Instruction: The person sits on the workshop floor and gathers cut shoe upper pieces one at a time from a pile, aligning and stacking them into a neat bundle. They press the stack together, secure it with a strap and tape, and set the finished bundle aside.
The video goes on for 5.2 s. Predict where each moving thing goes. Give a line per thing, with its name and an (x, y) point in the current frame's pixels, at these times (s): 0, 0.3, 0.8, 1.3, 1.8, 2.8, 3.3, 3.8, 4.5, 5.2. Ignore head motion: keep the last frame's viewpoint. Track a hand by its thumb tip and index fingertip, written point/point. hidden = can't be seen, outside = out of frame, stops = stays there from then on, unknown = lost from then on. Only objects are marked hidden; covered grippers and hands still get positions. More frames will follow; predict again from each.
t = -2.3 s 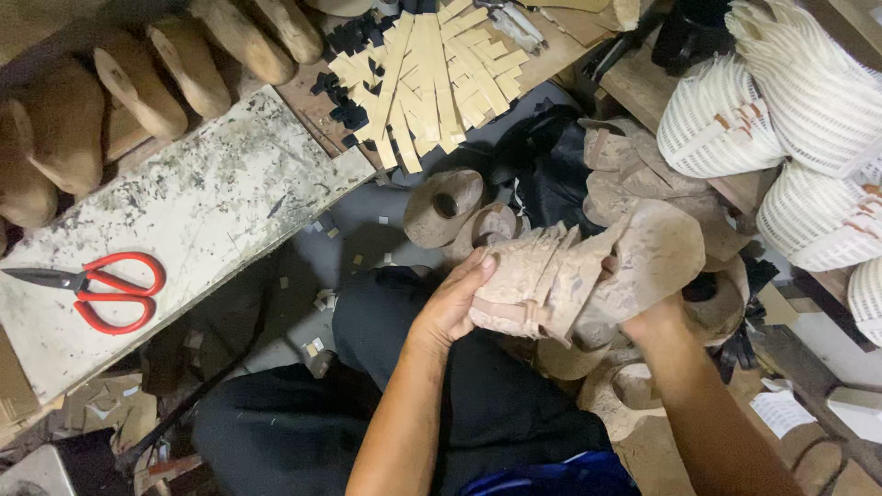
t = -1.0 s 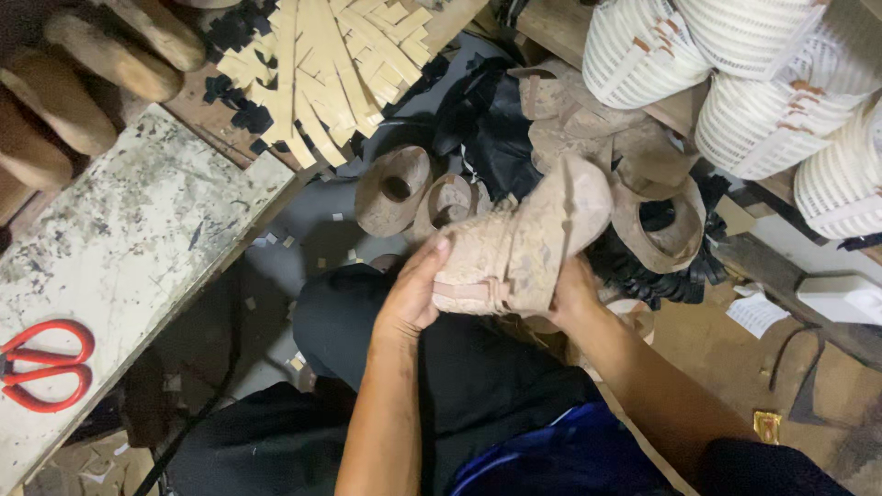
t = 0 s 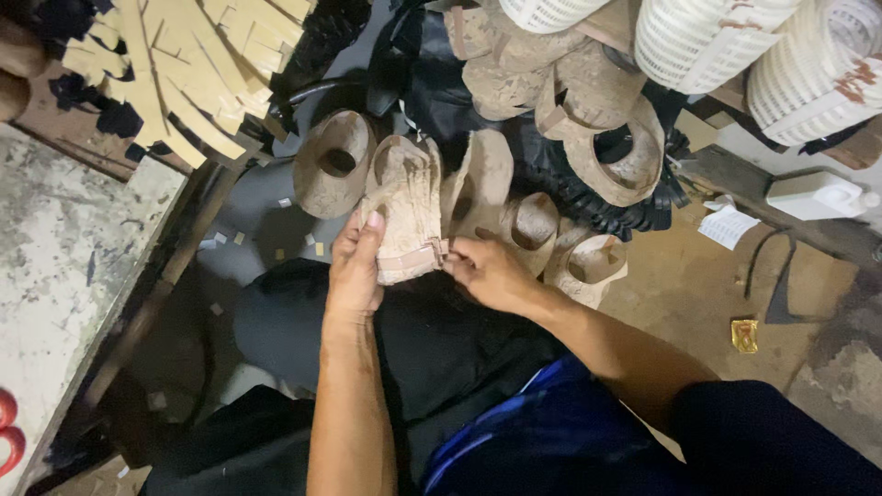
stack of beige shoe uppers: (407, 227) (413, 209) (423, 216) (308, 185) (316, 188) (307, 180) (308, 179) (310, 178) (320, 169) (326, 171)
beige shoe upper piece: (531, 231) (531, 231) (531, 231) (531, 231) (531, 231) (406, 187) (433, 189) (414, 220) stops
left hand: (376, 216)/(387, 195) (390, 217)/(400, 199) (379, 205)/(405, 208) (328, 210)/(331, 196) (331, 191)/(324, 188) (323, 177)/(323, 178) (325, 179)/(326, 174) (331, 177)/(333, 176) (346, 169)/(344, 168) (353, 175)/(348, 170)
right hand: (450, 264)/(446, 256) (461, 235)/(446, 218) (433, 232)/(424, 225) (452, 182)/(440, 178) (400, 215)/(393, 205) (446, 156)/(442, 154) (474, 204)/(468, 180) (460, 211)/(449, 194) (491, 227)/(485, 216) (491, 245)/(485, 236)

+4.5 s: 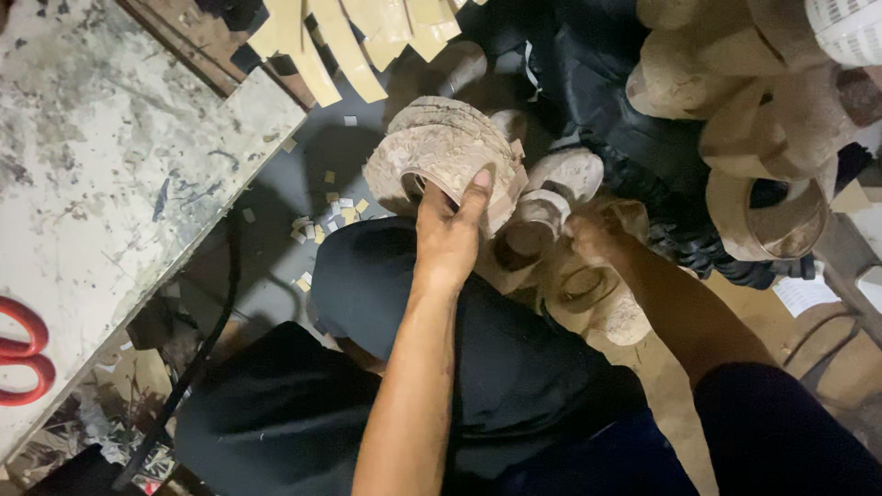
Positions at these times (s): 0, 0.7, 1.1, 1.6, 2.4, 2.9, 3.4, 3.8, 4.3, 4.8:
stack of beige shoe uppers: (445, 158) (451, 161) (450, 161) (447, 160) (446, 175) (497, 220) (450, 198) (464, 188) (474, 178) (517, 213)
beige shoe upper piece: (524, 241) (524, 241) (524, 241) (519, 241) (534, 255) (574, 284) hidden hidden hidden hidden
beige shoe upper piece: hidden hidden hidden hidden hidden hidden (514, 259) (508, 238) (592, 183) (617, 135)
left hand: (484, 176)/(469, 160) (486, 181)/(472, 163) (485, 182)/(472, 166) (485, 181)/(471, 165) (437, 174)/(438, 155) (462, 197)/(493, 183) (421, 198)/(444, 179) (435, 181)/(453, 170) (441, 178)/(456, 161) (463, 207)/(491, 190)
right hand: (570, 237)/(565, 220) (559, 252)/(553, 238) (556, 259)/(548, 243) (529, 234)/(536, 197) (546, 216)/(542, 205) (562, 245)/(547, 238) (567, 192)/(559, 176) (531, 253)/(525, 244) (641, 187)/(639, 170) (623, 177)/(639, 144)

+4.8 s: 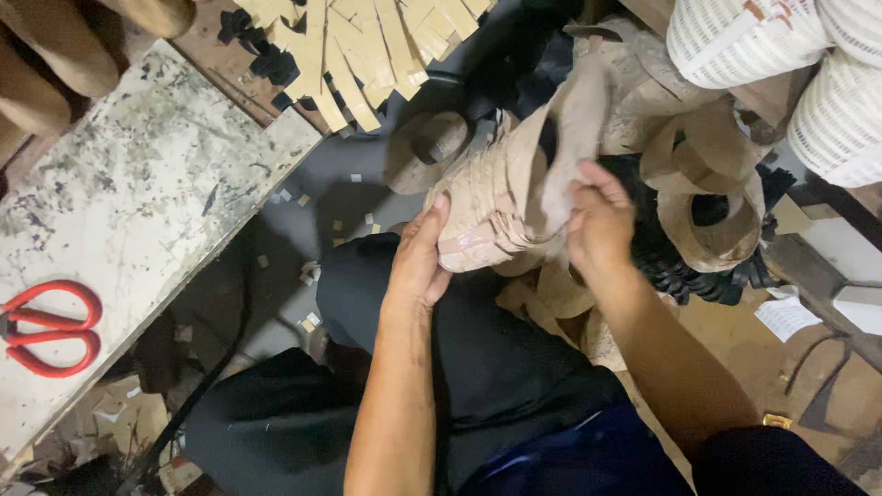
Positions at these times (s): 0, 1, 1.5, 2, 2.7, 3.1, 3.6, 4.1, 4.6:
stack of beige shoe uppers: (485, 207) (475, 204) (467, 205) (467, 210) (469, 208) (484, 199) (490, 207) (461, 200) (470, 202)
beige shoe upper piece: (531, 306) (531, 306) (519, 304) (507, 304) (578, 221) (576, 197) (589, 217) (592, 230) (561, 124)
left hand: (440, 200)/(464, 192) (457, 208)/(460, 188) (452, 200)/(456, 190) (456, 203)/(457, 196) (451, 203)/(456, 194) (462, 215)/(466, 190) (449, 207)/(453, 187) (415, 199)/(425, 178) (428, 211)/(434, 183)
right hand: (576, 189)/(584, 162) (525, 226)/(516, 211) (526, 319)/(528, 308) (508, 317)/(511, 302) (624, 198)/(614, 184) (620, 175)/(594, 155) (661, 165)/(635, 145) (652, 228)/(627, 210) (572, 183)/(556, 166)

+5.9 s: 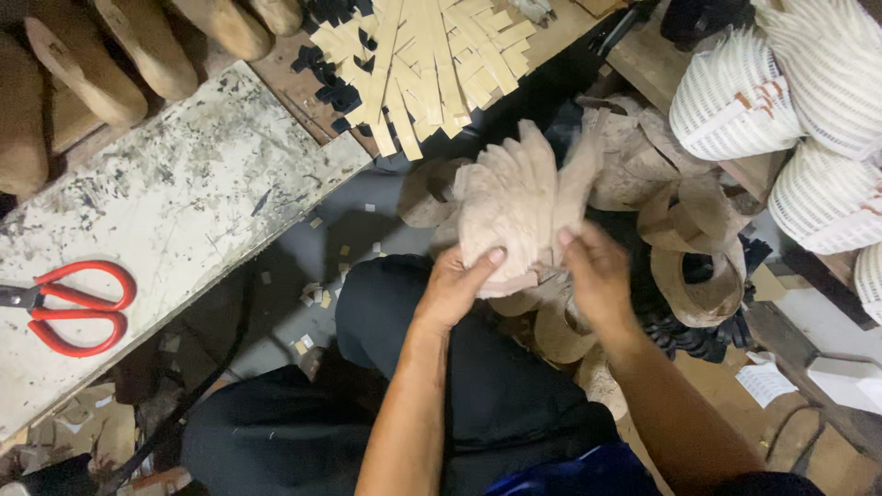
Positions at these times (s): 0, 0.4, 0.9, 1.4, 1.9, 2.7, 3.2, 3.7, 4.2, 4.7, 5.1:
stack of beige shoe uppers: (507, 214) (532, 228) (537, 213) (550, 221) (544, 232) (553, 235) (546, 224) (547, 218) (548, 215) (539, 220) (530, 222)
left hand: (500, 254)/(508, 245) (523, 277)/(522, 263) (527, 301)/(531, 281) (531, 318)/(539, 285) (528, 324)/(536, 288) (529, 323)/(537, 289) (531, 321)/(541, 286) (527, 315)/(539, 284) (517, 309)/(539, 285) (523, 304)/(540, 274) (510, 302)/(527, 278)
right hand: (565, 237)/(558, 232) (554, 266)/(543, 254) (573, 265)/(567, 245) (625, 222)/(631, 194) (602, 235)/(614, 203) (625, 228)/(629, 216) (600, 223)/(616, 204) (590, 230)/(593, 209) (576, 229)/(595, 205) (577, 264)/(588, 242) (592, 293)/(609, 262)

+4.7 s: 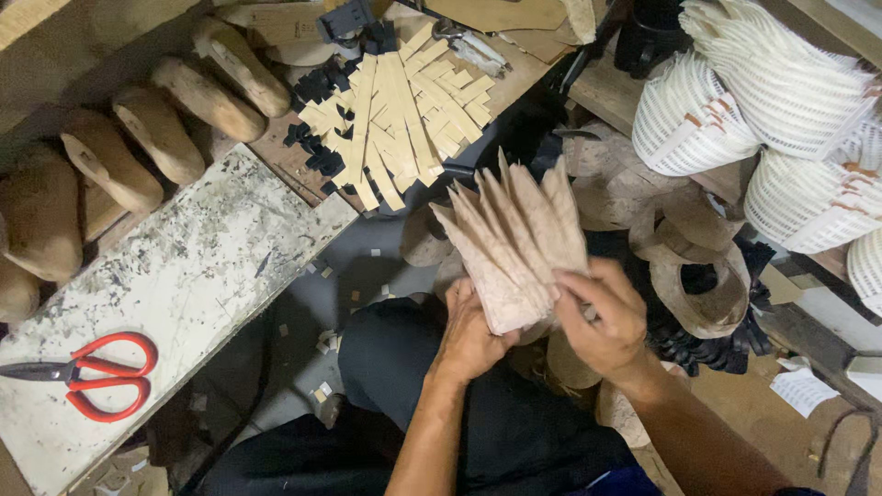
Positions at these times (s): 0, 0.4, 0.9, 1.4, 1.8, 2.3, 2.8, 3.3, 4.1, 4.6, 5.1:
stack of beige shoe uppers: (515, 251) (507, 254) (528, 266) (534, 269) (546, 275) (547, 268) (550, 268) (549, 265) (500, 252) (493, 277) (500, 290)
left hand: (515, 332)/(527, 301) (503, 332)/(515, 306) (504, 334)/(524, 310) (510, 331)/(525, 307) (510, 333)/(528, 311) (508, 333)/(524, 310) (511, 332)/(526, 309) (509, 325)/(524, 304) (509, 314)/(511, 295) (455, 275)/(477, 276) (445, 289)/(474, 293)
right hand: (553, 289)/(556, 268) (566, 317)/(577, 285) (627, 283)/(623, 223) (636, 266)/(620, 233) (613, 280)/(597, 251) (619, 244)/(632, 254) (610, 236)/(621, 240) (587, 252)/(611, 245) (586, 258)/(608, 208) (490, 357)/(503, 312) (486, 390)/(486, 340)

